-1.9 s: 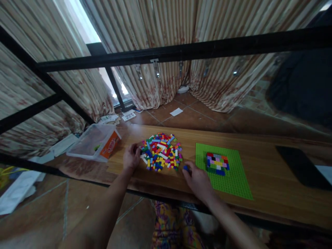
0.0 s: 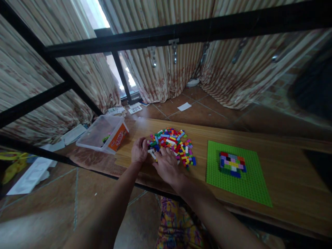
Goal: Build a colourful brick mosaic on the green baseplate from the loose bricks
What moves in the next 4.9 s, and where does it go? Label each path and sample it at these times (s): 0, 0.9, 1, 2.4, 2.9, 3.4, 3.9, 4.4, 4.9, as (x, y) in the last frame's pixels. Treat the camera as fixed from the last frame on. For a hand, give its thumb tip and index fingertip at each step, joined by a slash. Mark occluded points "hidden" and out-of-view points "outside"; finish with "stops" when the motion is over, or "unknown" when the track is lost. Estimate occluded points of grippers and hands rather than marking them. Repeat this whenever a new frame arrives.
light blue brick: hidden hidden hidden (250, 185) (254, 178) (257, 180) (237, 166) stops
right hand: (154, 163)/(154, 157) (161, 155)/(161, 154) (162, 154)/(161, 152) (250, 187)/(243, 176) (258, 179)/(248, 173) (263, 184)/(252, 178) (244, 170)/(236, 168) (246, 171)/(239, 168) (245, 171)/(239, 168)

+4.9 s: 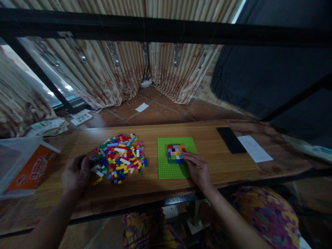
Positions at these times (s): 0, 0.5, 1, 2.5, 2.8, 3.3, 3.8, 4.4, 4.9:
right hand: (185, 159)/(181, 158) (186, 158)/(182, 157) (185, 158)/(181, 158) (196, 157)/(190, 152) (188, 168)/(186, 160) (174, 184)/(171, 179) (141, 179)/(141, 177) (96, 203)/(97, 207) (108, 190)/(104, 193)

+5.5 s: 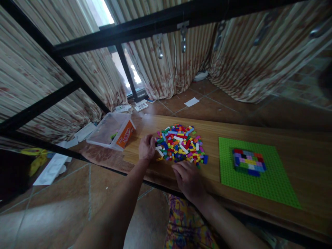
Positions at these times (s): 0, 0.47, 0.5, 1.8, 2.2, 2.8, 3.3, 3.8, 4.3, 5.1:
long yellow brick: (160, 159) hidden hidden (280, 182) (272, 179) (201, 169) stops
dark blue brick: (205, 159) (205, 159) (205, 159) (205, 159) (205, 159) (205, 159) (205, 159) (205, 158) (211, 164) (209, 162)
right hand: (175, 169)/(171, 168) (158, 159)/(157, 162) (158, 160)/(157, 163) (287, 185)/(273, 180) (281, 183)/(270, 179) (204, 171)/(200, 172) (218, 176)/(212, 175) (208, 163)/(205, 153) (211, 166)/(208, 162) (195, 148)/(195, 143)

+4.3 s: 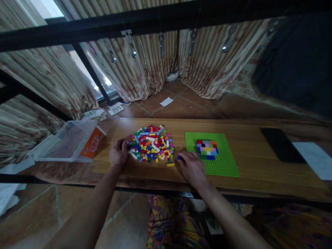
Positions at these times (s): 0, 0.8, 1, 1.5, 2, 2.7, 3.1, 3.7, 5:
right hand: (180, 160)/(177, 157) (165, 146)/(165, 142) (169, 144)/(165, 142) (178, 147)/(174, 148) (181, 150)/(176, 150) (177, 155)/(173, 153) (171, 156)/(168, 156) (225, 161)/(220, 159) (171, 167)/(168, 167)

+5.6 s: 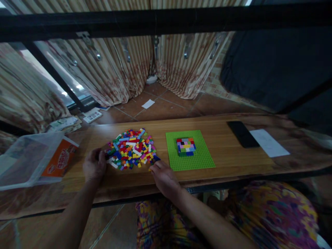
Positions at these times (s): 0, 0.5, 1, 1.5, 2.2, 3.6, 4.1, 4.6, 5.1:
red brick: hidden hidden hidden hidden hidden (132, 157) (171, 167) (197, 155) (190, 154)
right hand: (153, 171)/(149, 172) (161, 164)/(156, 166) (154, 161)/(150, 162) (152, 148)/(148, 148) (137, 155)/(135, 157) (132, 157)/(129, 153) (170, 170)/(169, 162) (197, 158)/(196, 153) (193, 155)/(188, 153)

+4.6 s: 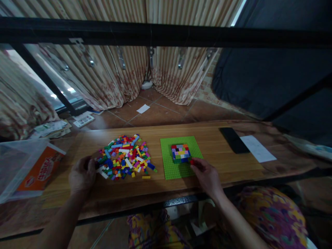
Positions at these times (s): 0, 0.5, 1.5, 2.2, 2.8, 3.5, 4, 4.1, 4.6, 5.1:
dark blue brick: (151, 166) (151, 166) (151, 166) (151, 166) (151, 166) (150, 168) (156, 164) (165, 165) (182, 162) (185, 159)
red brick: (192, 162) (185, 161) (183, 159) (183, 159) (161, 171) (158, 166) (156, 162) stops
right hand: (192, 165)/(191, 160) (188, 163)/(183, 160) (187, 161)/(185, 159) (183, 161)/(185, 158) (163, 172)/(162, 169) (150, 170)/(150, 167) (159, 167)/(155, 163) (167, 167)/(165, 164) (185, 161)/(184, 160) (187, 158)/(187, 158)

